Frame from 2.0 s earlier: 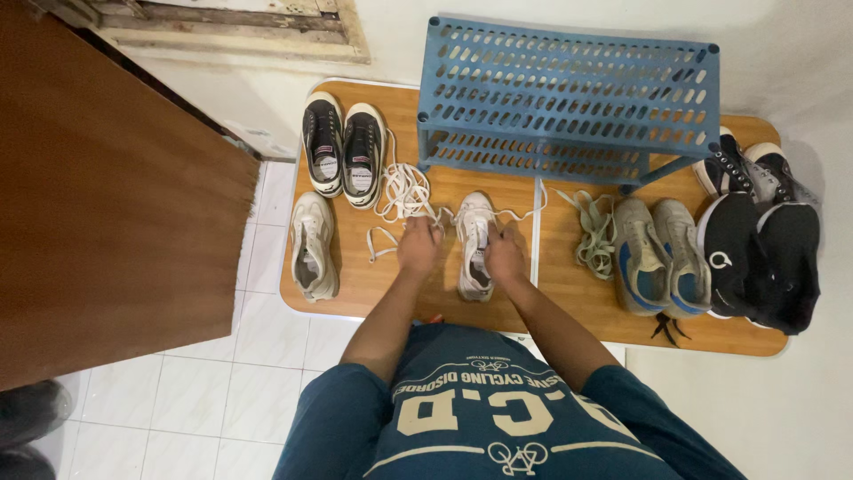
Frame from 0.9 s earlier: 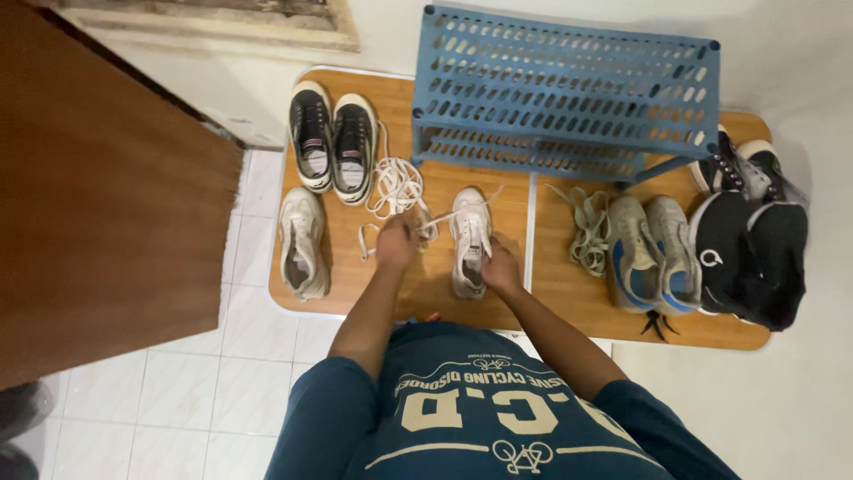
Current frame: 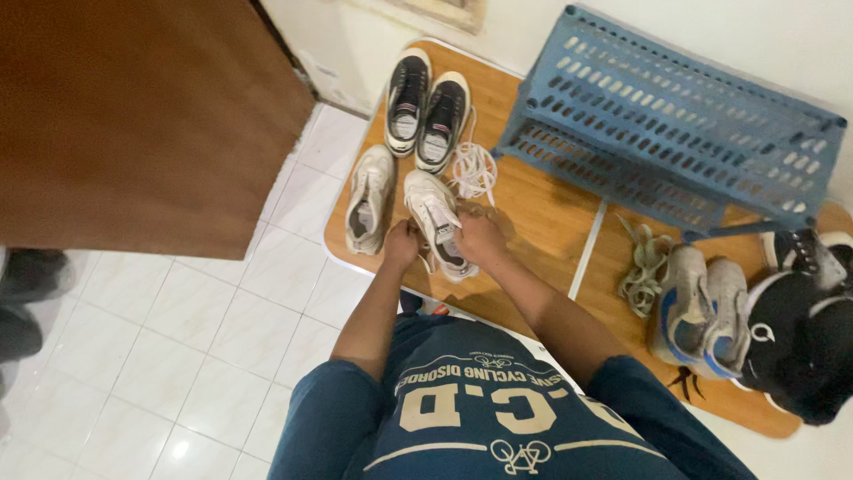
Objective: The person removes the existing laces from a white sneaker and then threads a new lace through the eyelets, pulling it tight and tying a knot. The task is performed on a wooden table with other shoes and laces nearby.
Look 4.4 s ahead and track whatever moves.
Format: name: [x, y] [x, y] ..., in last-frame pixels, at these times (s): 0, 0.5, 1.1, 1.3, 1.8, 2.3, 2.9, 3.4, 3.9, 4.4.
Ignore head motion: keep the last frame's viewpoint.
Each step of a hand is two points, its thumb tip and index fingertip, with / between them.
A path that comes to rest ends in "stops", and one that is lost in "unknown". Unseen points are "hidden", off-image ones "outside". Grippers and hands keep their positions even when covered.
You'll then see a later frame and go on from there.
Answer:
white sneaker: [437, 223] [349, 185] [343, 162] [352, 151] [564, 156] stops
off-white shoelace: [425, 251] [462, 214] stops
grey sneaker with blue trim: [682, 305] [682, 305] [682, 305] [682, 305] [682, 305] [682, 305] [682, 305] [682, 305] [682, 305] [588, 245]
left hand: [416, 223]/[415, 224] [403, 221]/[391, 202] [403, 226]/[398, 201] [429, 225]/[425, 206] [516, 238]/[522, 228] [578, 258]/[581, 250] [598, 263]/[604, 253] [591, 266]/[590, 259] [573, 274]/[568, 266] [583, 282]/[569, 273]
right hand: [457, 229]/[462, 223] [425, 224]/[427, 214] [420, 234]/[425, 218] [445, 235]/[445, 223] [556, 262]/[554, 252] [631, 279]/[634, 266] [645, 284]/[649, 272] [654, 287]/[659, 287] [635, 285]/[640, 294] [614, 272]/[626, 279]

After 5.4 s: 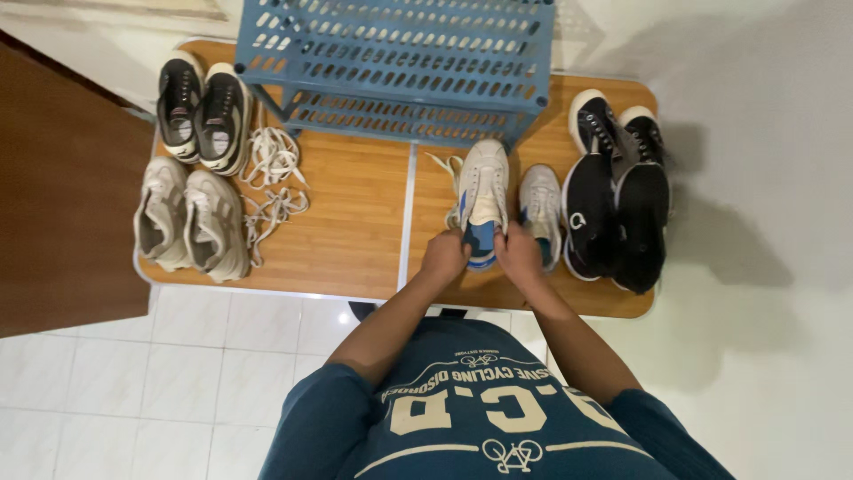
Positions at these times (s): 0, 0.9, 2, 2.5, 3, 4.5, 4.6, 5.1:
grey sneaker with blue trim: [482, 203] [427, 218] [420, 213] [409, 217] stops
pale green shoelace: [452, 187] [452, 187] [482, 197] [409, 204] [327, 204] [342, 204] [349, 208] [366, 197]
left hand: [469, 245]/[460, 240] [416, 255]/[410, 248] [432, 249]/[425, 226] [447, 222]/[450, 189] [389, 209]/[382, 212] [402, 206]/[403, 206] [410, 209]/[410, 210] [365, 216]/[372, 217]
right hand: [497, 230]/[506, 235] [446, 241]/[452, 249] [511, 210]/[514, 198] [464, 220]/[458, 217] [505, 202]/[499, 199] [446, 198]/[443, 180] [422, 207]/[417, 202] [500, 182]/[499, 190]

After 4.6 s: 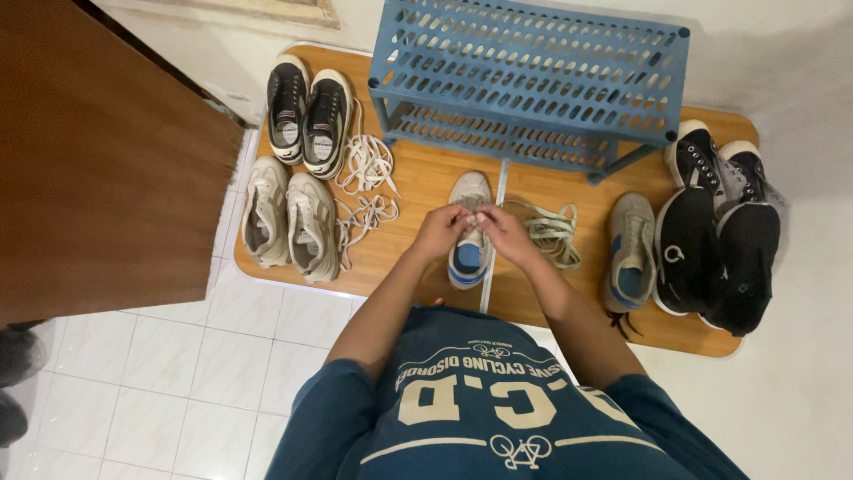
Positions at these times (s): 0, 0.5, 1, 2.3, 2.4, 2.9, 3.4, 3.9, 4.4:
grey sneaker with blue trim: [469, 229] [469, 229] [469, 229] [478, 245] [477, 248] [475, 247] [475, 249] [474, 239] [473, 239]
left hand: [471, 220]/[470, 221] [423, 222]/[429, 223] [464, 229]/[462, 245] [469, 226]/[466, 215] [468, 228]/[467, 216] [462, 231]/[463, 217] [461, 234]/[464, 220] [462, 221]/[464, 209] [470, 225]/[467, 209]
right hand: [482, 219]/[476, 213] [562, 202]/[559, 210] [471, 227]/[463, 220] [483, 222]/[482, 219] [483, 223]/[482, 221] [480, 222]/[479, 221] [479, 224]/[479, 224] [480, 214]/[479, 213] [479, 217]/[480, 214]

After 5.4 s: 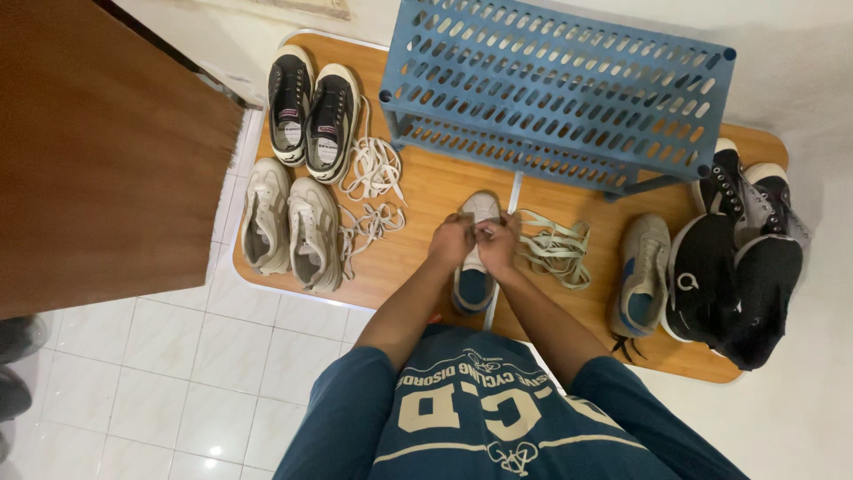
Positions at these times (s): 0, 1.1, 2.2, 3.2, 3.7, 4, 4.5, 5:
left hand: [471, 232]/[472, 221] [466, 235]/[469, 218] [470, 220]/[468, 215] [466, 211]/[461, 209] [452, 208]/[453, 216] [441, 215]/[438, 218] [454, 212]/[450, 206] [464, 215]/[462, 202]
right hand: [479, 231]/[480, 228] [477, 229]/[480, 225] [480, 227]/[481, 223] [480, 232]/[481, 223] [485, 234]/[484, 221] [483, 235]/[480, 220] [488, 263]/[495, 265] [484, 272]/[488, 274]

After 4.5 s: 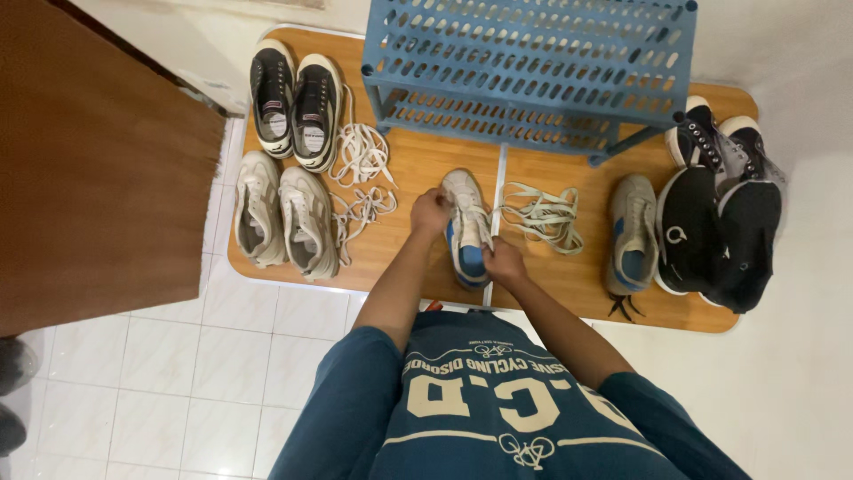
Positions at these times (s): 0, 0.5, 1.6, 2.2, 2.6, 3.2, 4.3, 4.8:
grey sneaker with blue trim: [467, 228] [468, 232] [482, 216] [486, 214] [485, 217] [482, 214] [488, 234] [486, 246]
left hand: [446, 199]/[442, 193] [456, 200]/[453, 189] [468, 185]/[462, 185] [462, 187]/[461, 188] [390, 169]/[388, 168] [458, 182]/[441, 194] [474, 206]/[474, 185] [468, 212]/[469, 206]
right hand: [484, 246]/[492, 247] [481, 255]/[485, 257] [481, 192]/[478, 180] [481, 190]/[478, 183] [483, 193]/[483, 188] [485, 194]/[485, 185] [487, 216]/[491, 211] [479, 214]/[484, 215]

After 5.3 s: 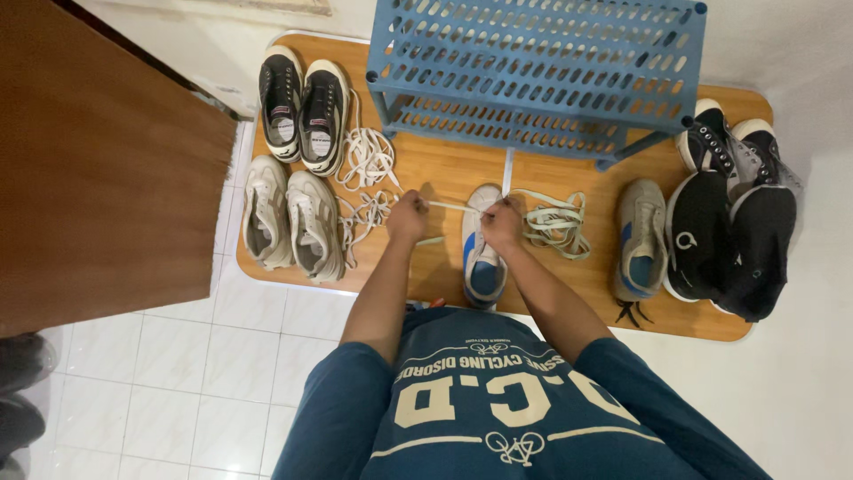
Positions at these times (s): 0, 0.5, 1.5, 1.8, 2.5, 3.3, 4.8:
pale green shoelace: [520, 216] [505, 214] [485, 200] [492, 199] [493, 197] [475, 199] [465, 195]
left hand: [426, 203]/[421, 200] [391, 194]/[386, 193] [464, 199]/[462, 200] [493, 196]/[493, 191] [490, 195]/[490, 197] [453, 177]/[451, 167] [427, 191]/[421, 200]
right hand: [485, 215]/[488, 214] [486, 214]/[489, 211] [514, 199]/[515, 207] [496, 200]/[496, 206] [496, 194]/[496, 201] [503, 189]/[500, 198] [508, 196]/[503, 200]

